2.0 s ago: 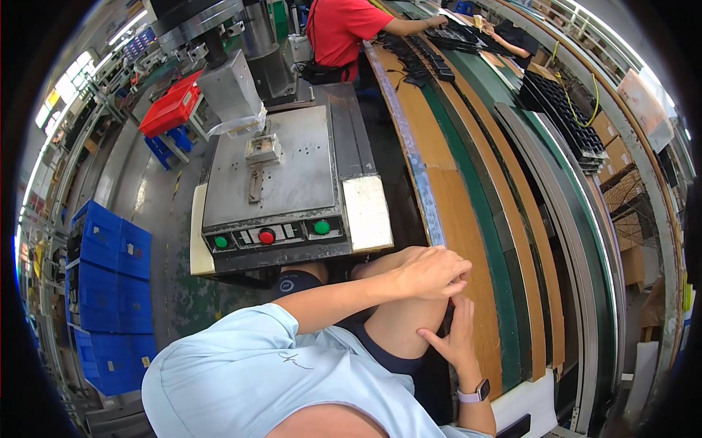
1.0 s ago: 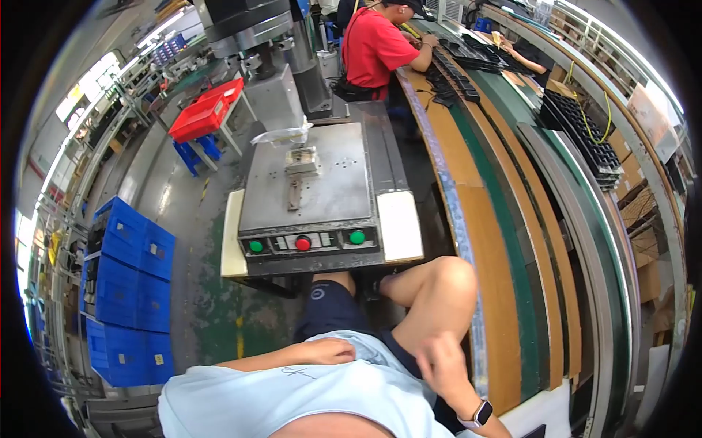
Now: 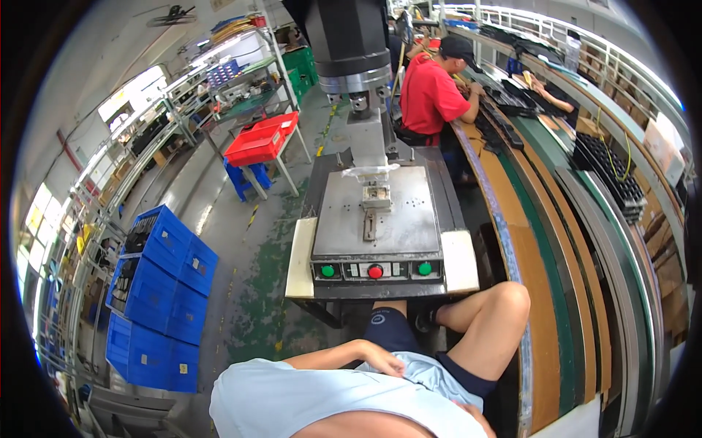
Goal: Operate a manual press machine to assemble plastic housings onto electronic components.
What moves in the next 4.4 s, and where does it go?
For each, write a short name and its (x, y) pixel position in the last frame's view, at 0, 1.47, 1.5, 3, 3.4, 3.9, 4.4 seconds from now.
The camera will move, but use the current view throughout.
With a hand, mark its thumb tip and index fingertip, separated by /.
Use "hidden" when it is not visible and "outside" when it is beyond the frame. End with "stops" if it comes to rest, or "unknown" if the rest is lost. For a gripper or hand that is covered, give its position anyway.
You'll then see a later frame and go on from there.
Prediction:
left hand: (400, 381)/(398, 379) (504, 293)/(511, 289) (504, 294)/(510, 290) (474, 312)/(475, 294) (364, 374)/(367, 362) (350, 397)/(352, 389) (408, 382)/(415, 372)
right hand: (448, 402)/(448, 412) (440, 344)/(450, 350) (440, 345)/(451, 351) (438, 306)/(448, 321) (456, 304)/(463, 319) (453, 378)/(454, 373) (425, 402)/(423, 398)

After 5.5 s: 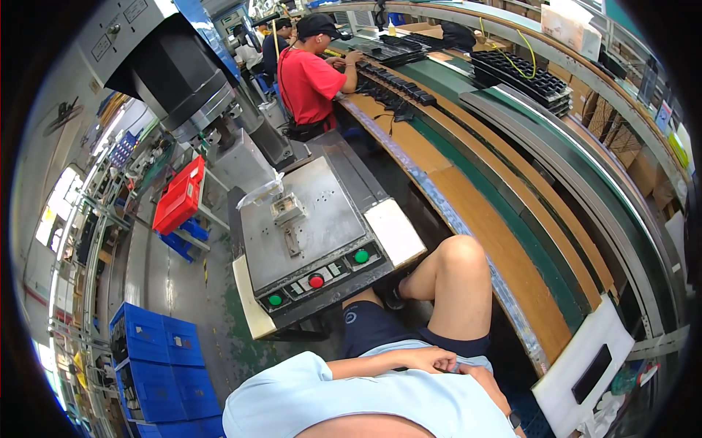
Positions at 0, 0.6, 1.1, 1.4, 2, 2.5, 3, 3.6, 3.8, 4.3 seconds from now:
left hand: (445, 377)/(446, 372) (422, 374)/(433, 364) (460, 361)/(466, 340) (480, 370)/(489, 341) (485, 323)/(490, 305) (482, 259)/(481, 248) (486, 259)/(481, 255) (486, 252)/(485, 247) (486, 258)/(483, 251) (495, 259)/(487, 250)
right hand: (460, 379)/(461, 375) (437, 374)/(441, 372) (438, 367)/(434, 366) (438, 372)/(432, 369) (455, 367)/(447, 366) stops

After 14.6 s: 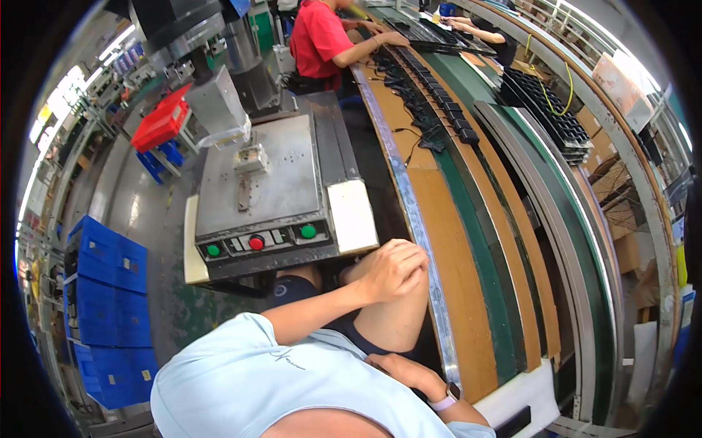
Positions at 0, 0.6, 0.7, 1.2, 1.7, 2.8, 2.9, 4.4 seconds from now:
row of black power adapters with cables: (456, 118) (456, 118) (456, 118) (458, 118) (471, 145) (469, 177) stops
black power adapter with cable: hidden hidden hidden hidden hidden (542, 116) (516, 105) (262, 210)
left hand: (416, 273)/(422, 270) (420, 292)/(431, 278) (423, 292)/(435, 278) (422, 293)/(433, 281) (425, 291)/(433, 278) (327, 305)/(334, 290) (324, 304)/(330, 288) (264, 217)/(258, 197)
right hand: (374, 375)/(365, 368) (489, 133)/(492, 112) (475, 101)/(483, 87) (430, 82)/(439, 72) (424, 104)/(437, 87) (531, 145)/(541, 98) (509, 130)/(510, 76) (272, 219)/(275, 208)

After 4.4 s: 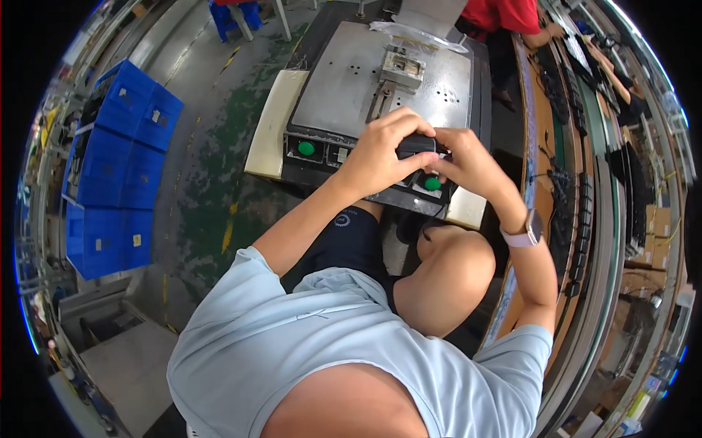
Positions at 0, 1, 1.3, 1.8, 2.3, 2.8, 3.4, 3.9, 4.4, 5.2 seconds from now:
black power adapter with cable: (417, 146) (409, 65) (409, 65) (409, 65) (409, 65) (345, 88) (307, 170) (317, 158) (629, 231) hidden
black power adapter with cable: hidden hidden hidden (595, 310) (626, 222) (449, 68) (401, 62) stops
left hand: (425, 159)/(431, 135) (316, 156)/(313, 154) (305, 175)/(299, 185) (368, 218)/(360, 223) (388, 76)/(380, 57) (337, 95)/(344, 56) (317, 169)/(310, 158) (330, 163)/(321, 146) (398, 211)/(412, 201) (391, 65)/(383, 48)
right hand: (426, 163)/(431, 151) (437, 184)/(427, 130) (522, 214)/(544, 186) (585, 304)/(604, 301) (612, 225)/(636, 195) (443, 76)/(448, 58) (403, 76)/(392, 50) (435, 189)/(430, 138) (623, 232)/(630, 235) (639, 271)/(660, 263)

